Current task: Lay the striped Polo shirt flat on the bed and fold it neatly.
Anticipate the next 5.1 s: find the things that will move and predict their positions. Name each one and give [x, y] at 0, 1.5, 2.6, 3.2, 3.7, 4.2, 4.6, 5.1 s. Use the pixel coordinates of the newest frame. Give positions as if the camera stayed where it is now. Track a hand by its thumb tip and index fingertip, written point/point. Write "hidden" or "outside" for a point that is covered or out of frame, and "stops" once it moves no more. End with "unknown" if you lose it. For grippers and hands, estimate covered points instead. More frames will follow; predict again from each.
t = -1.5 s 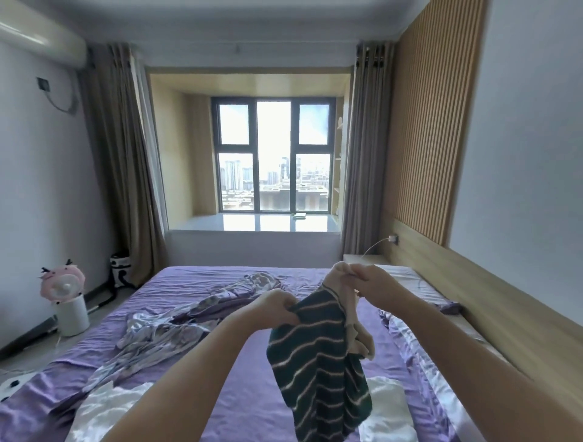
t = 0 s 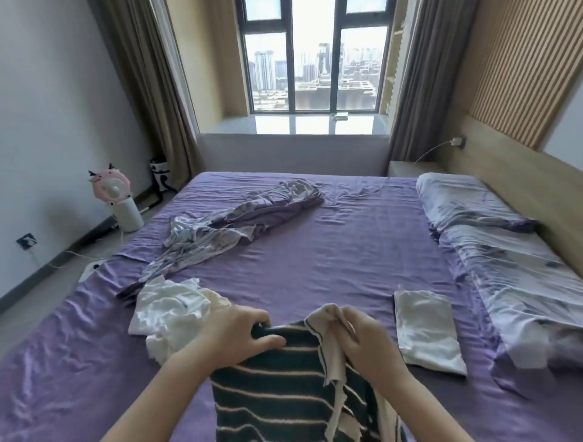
green striped polo shirt: [296, 387] [280, 379] [304, 375] [301, 379] [297, 383] [293, 390] [289, 393] [289, 406]
left hand: [284, 338]/[265, 332] [308, 372]/[315, 355] [327, 333]/[321, 339] [325, 329]/[323, 325] [300, 344]/[298, 347] [295, 335]/[297, 332] [287, 358]/[284, 337] [294, 366]/[285, 342]
right hand: [333, 321]/[340, 332] [312, 380]/[319, 367] [342, 346]/[345, 348] [347, 349]/[355, 344] [314, 352]/[303, 337] [305, 345]/[303, 340] [320, 368]/[331, 351] [311, 391]/[319, 370]

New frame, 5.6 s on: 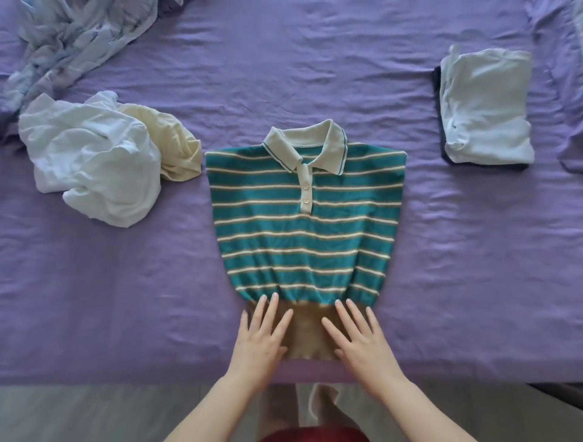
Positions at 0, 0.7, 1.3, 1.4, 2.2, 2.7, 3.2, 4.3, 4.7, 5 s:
green striped polo shirt: [306, 239] [309, 244] [307, 221] [306, 216] [305, 186] [302, 183] [304, 184] [303, 185] [302, 177] [277, 178]
left hand: [277, 379]/[282, 327] [257, 357]/[269, 346] [258, 263]/[260, 275] [266, 249]/[264, 259] [259, 133]/[259, 148] [256, 138]/[249, 144] [261, 205]/[258, 179] [402, 245]/[384, 220] [368, 215]/[368, 194] [297, 208]/[296, 164]
right hand: [345, 374]/[332, 331] [367, 373]/[341, 348] [353, 268]/[355, 271] [354, 256]/[357, 254] [364, 143]/[360, 148] [351, 137]/[357, 141] [368, 209]/[350, 176] [387, 169]/[380, 142] [368, 157]/[361, 148] [307, 138]/[311, 142]

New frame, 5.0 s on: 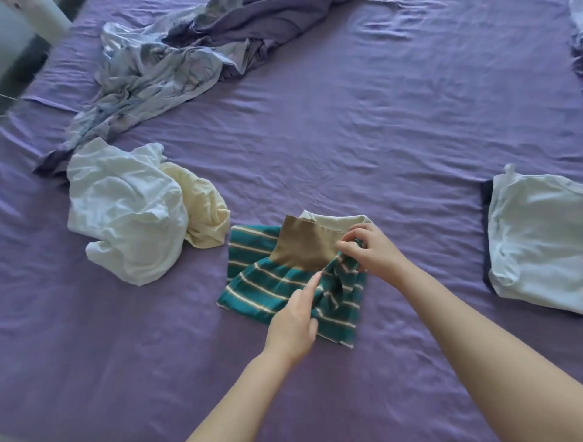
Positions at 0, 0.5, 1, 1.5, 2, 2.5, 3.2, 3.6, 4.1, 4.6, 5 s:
green striped polo shirt: [296, 278] [299, 278] [296, 281] [294, 279] [289, 276] [294, 270] [479, 245] [505, 247] [483, 248] [480, 248] [520, 199]
left hand: [311, 315]/[319, 268] [242, 271]/[230, 261] [239, 260]/[228, 243] [248, 253]/[248, 237] [255, 267]/[251, 233] [260, 238]/[257, 239] [463, 203]/[462, 194] [518, 209]/[508, 198] [539, 251]/[539, 219] [530, 254]/[522, 216] [508, 263]/[501, 237]
right hand: [335, 244]/[338, 247] [252, 230]/[250, 219] [286, 272]/[281, 253] [297, 276]/[303, 256] [289, 276]/[318, 241] [315, 247]/[316, 251] [574, 220]/[571, 222] outside [540, 251]/[568, 227] [534, 249]/[558, 226] [518, 264]/[530, 244]

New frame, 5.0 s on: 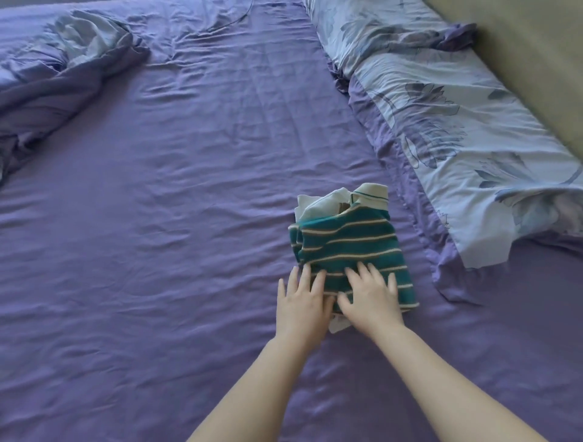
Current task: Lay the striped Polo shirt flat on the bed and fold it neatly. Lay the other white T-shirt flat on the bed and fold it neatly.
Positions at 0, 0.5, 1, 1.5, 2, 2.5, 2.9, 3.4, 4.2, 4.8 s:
left hand: [329, 293]/[319, 266] [165, 422]/[164, 413] outside outside outside unknown
right hand: [339, 289]/[346, 261] [210, 413]/[220, 374] outside outside outside unknown

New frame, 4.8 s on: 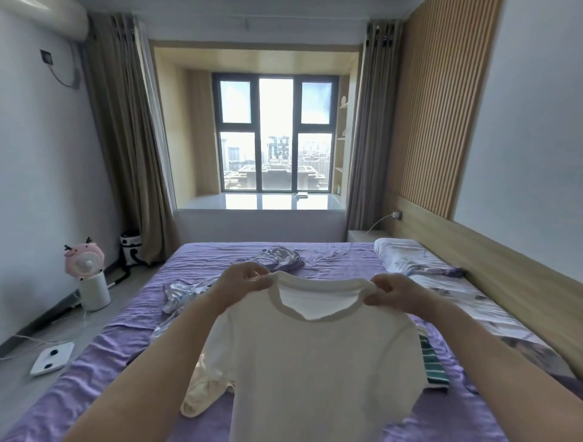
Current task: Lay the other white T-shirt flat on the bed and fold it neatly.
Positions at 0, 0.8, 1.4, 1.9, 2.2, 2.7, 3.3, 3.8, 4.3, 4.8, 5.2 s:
white short-sleeved T-shirt: [319, 374] [300, 397] [329, 420] [324, 408] [320, 398] [313, 405] [308, 406] [329, 406] [322, 402] [321, 410] [319, 417]
left hand: [272, 278]/[269, 277] [258, 267]/[252, 273] [292, 318]/[277, 319] [290, 366]/[287, 368] [287, 351]/[281, 354] [288, 366]/[285, 364] [339, 395]/[341, 379] [350, 375]/[356, 375] [354, 375]/[355, 372] [367, 414]/[359, 381] [299, 387]/[298, 370]
right hand: [364, 298]/[368, 296] [373, 284]/[401, 307] [360, 320]/[387, 328] [349, 363]/[356, 369] [343, 352]/[346, 359] [337, 364]/[342, 367] [354, 394]/[357, 396] [371, 388]/[369, 385] [378, 397]/[377, 381] [368, 413]/[364, 391] [322, 414]/[314, 395]

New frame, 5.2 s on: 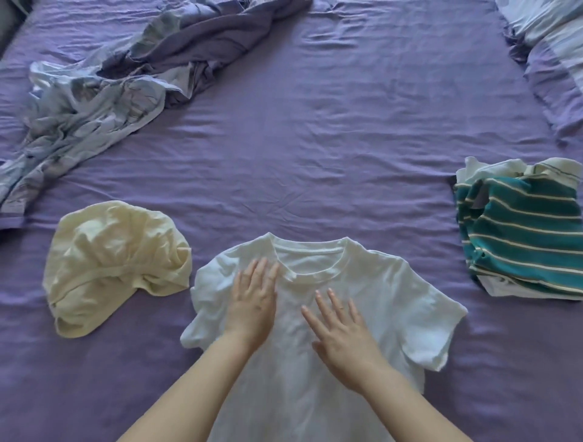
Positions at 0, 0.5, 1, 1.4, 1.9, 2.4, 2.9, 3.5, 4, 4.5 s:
white short-sleeved T-shirt: [305, 365] [301, 356] [295, 356] [304, 368] [303, 381] [305, 392] [306, 416] [309, 423] [334, 436] [320, 418]
left hand: [274, 292]/[274, 259] [214, 266]/[212, 263] [177, 271]/[178, 242] [200, 344]/[203, 335] [185, 335]/[191, 343] outside/[308, 433] outside outside outside outside
right hand: [314, 346]/[302, 307] [239, 306]/[232, 270] [230, 297]/[235, 264] [235, 352]/[239, 314] [259, 390]/[261, 348] outside/[334, 425] outside outside outside outside

